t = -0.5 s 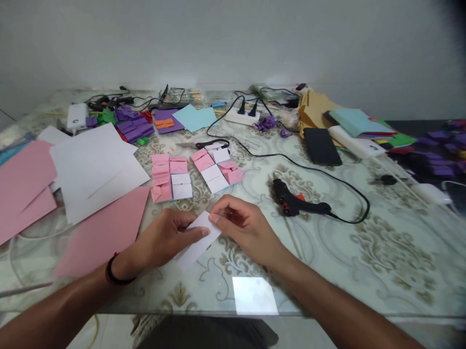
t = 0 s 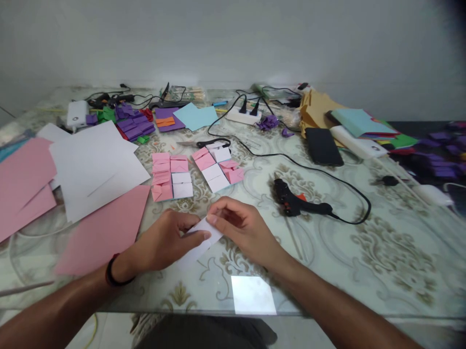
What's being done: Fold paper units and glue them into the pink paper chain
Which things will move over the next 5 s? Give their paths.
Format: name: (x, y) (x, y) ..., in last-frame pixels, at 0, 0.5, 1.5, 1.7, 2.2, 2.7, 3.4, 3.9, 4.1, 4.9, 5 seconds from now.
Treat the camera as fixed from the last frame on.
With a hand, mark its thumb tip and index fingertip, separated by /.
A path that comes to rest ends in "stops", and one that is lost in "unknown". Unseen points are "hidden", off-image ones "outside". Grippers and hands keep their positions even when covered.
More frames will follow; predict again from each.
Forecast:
white folded paper: (199, 241) (200, 240) (183, 223) (191, 232) (201, 235) (202, 235) (204, 228) (201, 225) (202, 225) stops
left hand: (207, 230)/(184, 237) (208, 228)/(189, 240) (179, 188)/(181, 198) (186, 195)/(184, 195) (200, 213)/(190, 203) (205, 231)/(208, 224) (207, 221)/(210, 223) (201, 215)/(202, 222) (202, 215)/(204, 224) (206, 217)/(207, 224) (206, 215)/(208, 224)
right hand: (208, 217)/(210, 220) (209, 216)/(212, 220) (209, 224)/(201, 211) (202, 240)/(180, 235) (211, 246)/(188, 252) (201, 261)/(209, 259) (202, 228)/(209, 211) (206, 220)/(218, 228) (205, 222)/(221, 227) (209, 214)/(227, 230) (209, 214)/(227, 230)

